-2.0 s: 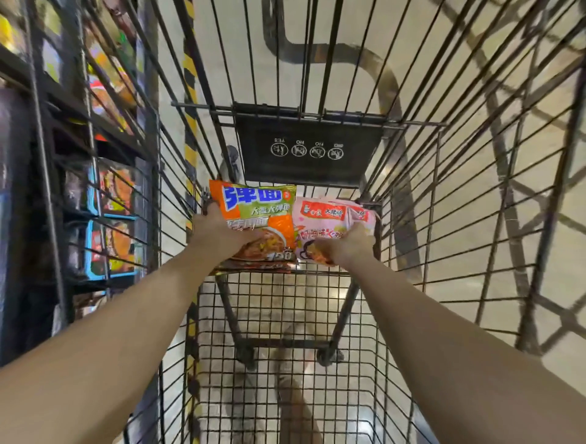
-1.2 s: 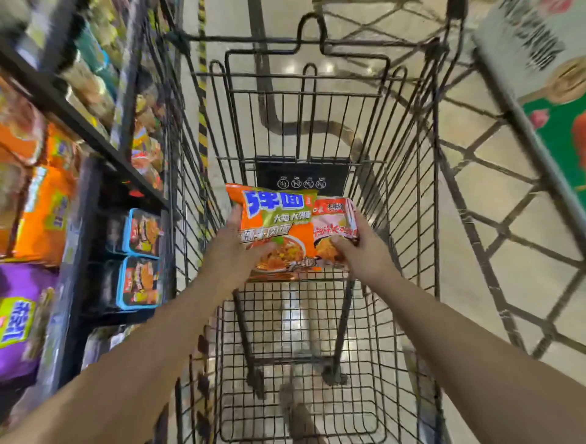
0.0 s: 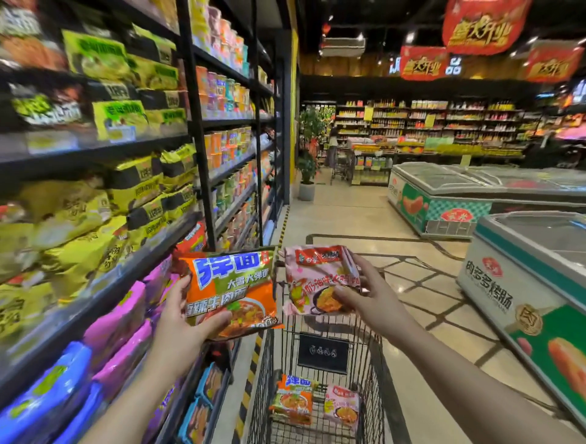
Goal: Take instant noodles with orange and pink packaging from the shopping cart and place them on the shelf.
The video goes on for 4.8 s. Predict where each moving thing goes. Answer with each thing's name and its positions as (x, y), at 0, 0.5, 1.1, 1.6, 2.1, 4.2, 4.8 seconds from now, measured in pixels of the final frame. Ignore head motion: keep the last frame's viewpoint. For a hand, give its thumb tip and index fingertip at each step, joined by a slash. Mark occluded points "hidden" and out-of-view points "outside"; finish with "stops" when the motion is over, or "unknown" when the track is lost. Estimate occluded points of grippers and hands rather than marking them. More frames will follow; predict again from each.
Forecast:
orange and green noodle packet: (230, 293) (69, 396) hidden hidden hidden hidden hidden
pink noodle packet: (320, 280) (223, 315) hidden hidden hidden hidden hidden
left hand: (230, 320)/(199, 277) outside unknown
right hand: (337, 290)/(347, 255) (248, 319)/(247, 266) unknown

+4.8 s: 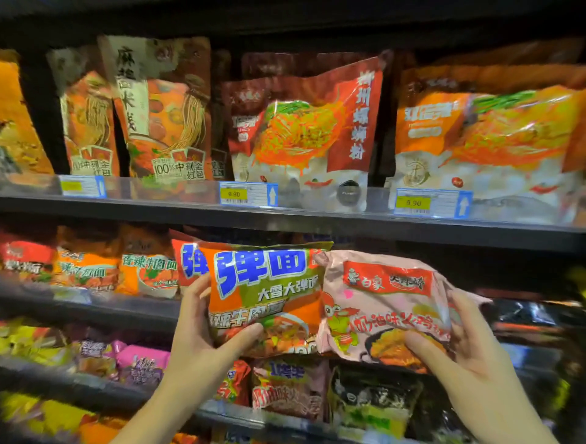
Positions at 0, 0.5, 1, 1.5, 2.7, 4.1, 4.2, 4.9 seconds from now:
orange and green noodle packet: (266, 299) (294, 288) (302, 276) (312, 276) (307, 288) (304, 292) stops
pink noodle packet: (385, 309) (417, 333) (444, 321) (442, 308) (434, 314) (421, 292) (422, 293) (415, 303)
left hand: (256, 336)/(225, 280) (287, 317)/(258, 265) (296, 300)/(262, 249) (305, 298)/(285, 248) (289, 312)/(265, 281) (397, 333)/(394, 265) (395, 335)/(393, 266) (389, 321)/(391, 278)
right hand: (384, 364)/(402, 300) (442, 377)/(479, 308) (472, 359)/(510, 297) (470, 341)/(500, 280) (459, 346)/(489, 289) (441, 310)/(465, 260) (445, 310)/(484, 258) (433, 331)/(417, 313)

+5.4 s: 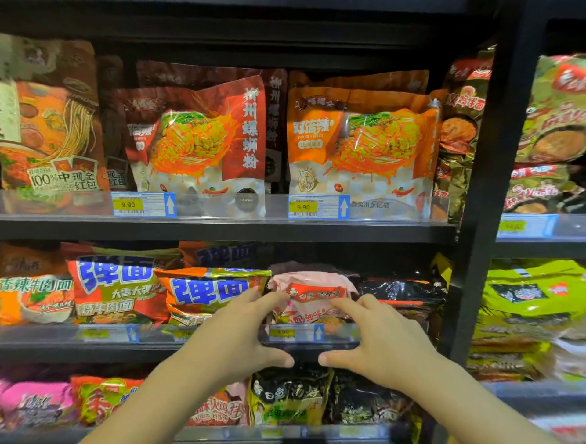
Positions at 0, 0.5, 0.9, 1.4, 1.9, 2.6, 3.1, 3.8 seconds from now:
left hand: (296, 360)/(294, 288) (303, 405)/(304, 312) outside/(441, 372) outside unknown
right hand: (316, 353)/(327, 290) (350, 392)/(370, 310) outside/(550, 403) unknown

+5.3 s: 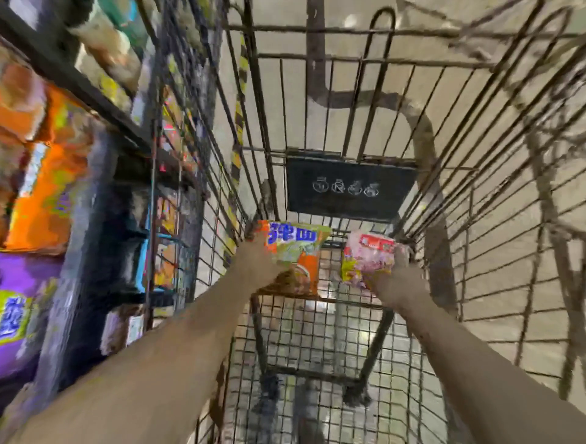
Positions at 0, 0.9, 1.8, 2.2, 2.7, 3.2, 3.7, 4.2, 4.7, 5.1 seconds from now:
orange and green noodle packet: (289, 258) (296, 260) (298, 259) (251, 366) hidden hidden hidden hidden hidden hidden
pink noodle packet: (370, 260) (362, 262) (362, 266) (435, 362) hidden hidden hidden hidden hidden hidden
left hand: (302, 264)/(270, 242) (299, 269)/(267, 233) (294, 285)/(258, 229) (233, 406)/(166, 276) unknown
right hand: (361, 271)/(389, 256) (342, 271)/(385, 261) (360, 281)/(378, 246) (427, 397)/(489, 297) unknown

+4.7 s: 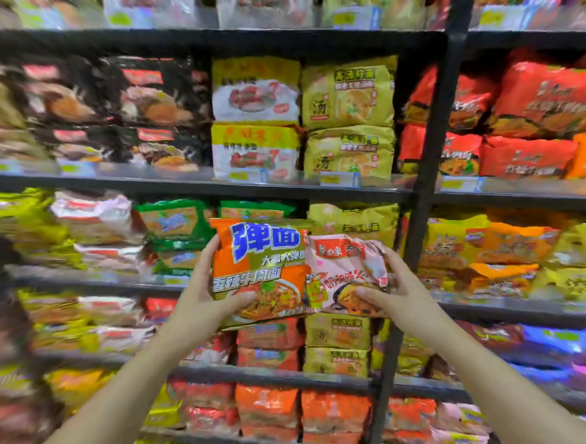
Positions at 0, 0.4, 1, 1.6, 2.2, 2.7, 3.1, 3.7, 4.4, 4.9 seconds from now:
orange and green noodle packet: (261, 270) (77, 294) outside outside outside outside outside outside outside outside
pink noodle packet: (346, 275) (186, 275) outside outside outside outside outside outside outside outside
left hand: (252, 296)/(225, 236) (63, 325)/(14, 266) outside outside outside outside outside outside outside unknown
right hand: (356, 289)/(369, 241) (197, 289)/(204, 243) outside outside outside outside outside outside outside unknown

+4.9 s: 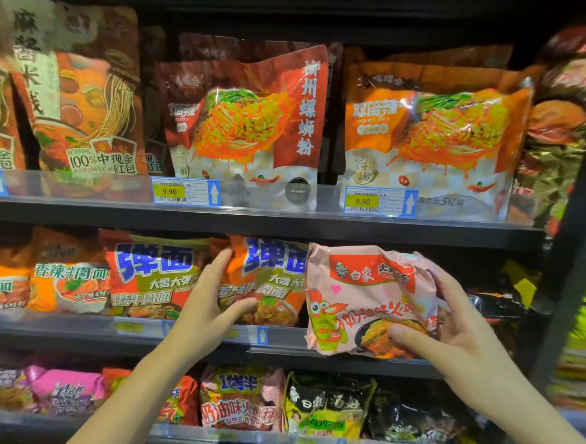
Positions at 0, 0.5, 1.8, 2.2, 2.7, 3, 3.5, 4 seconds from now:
orange and green noodle packet: (256, 281) (260, 283) (249, 291) stops
pink noodle packet: (376, 308) (376, 307) (376, 313) (371, 295) (361, 291) (358, 291) (361, 301) (361, 307)

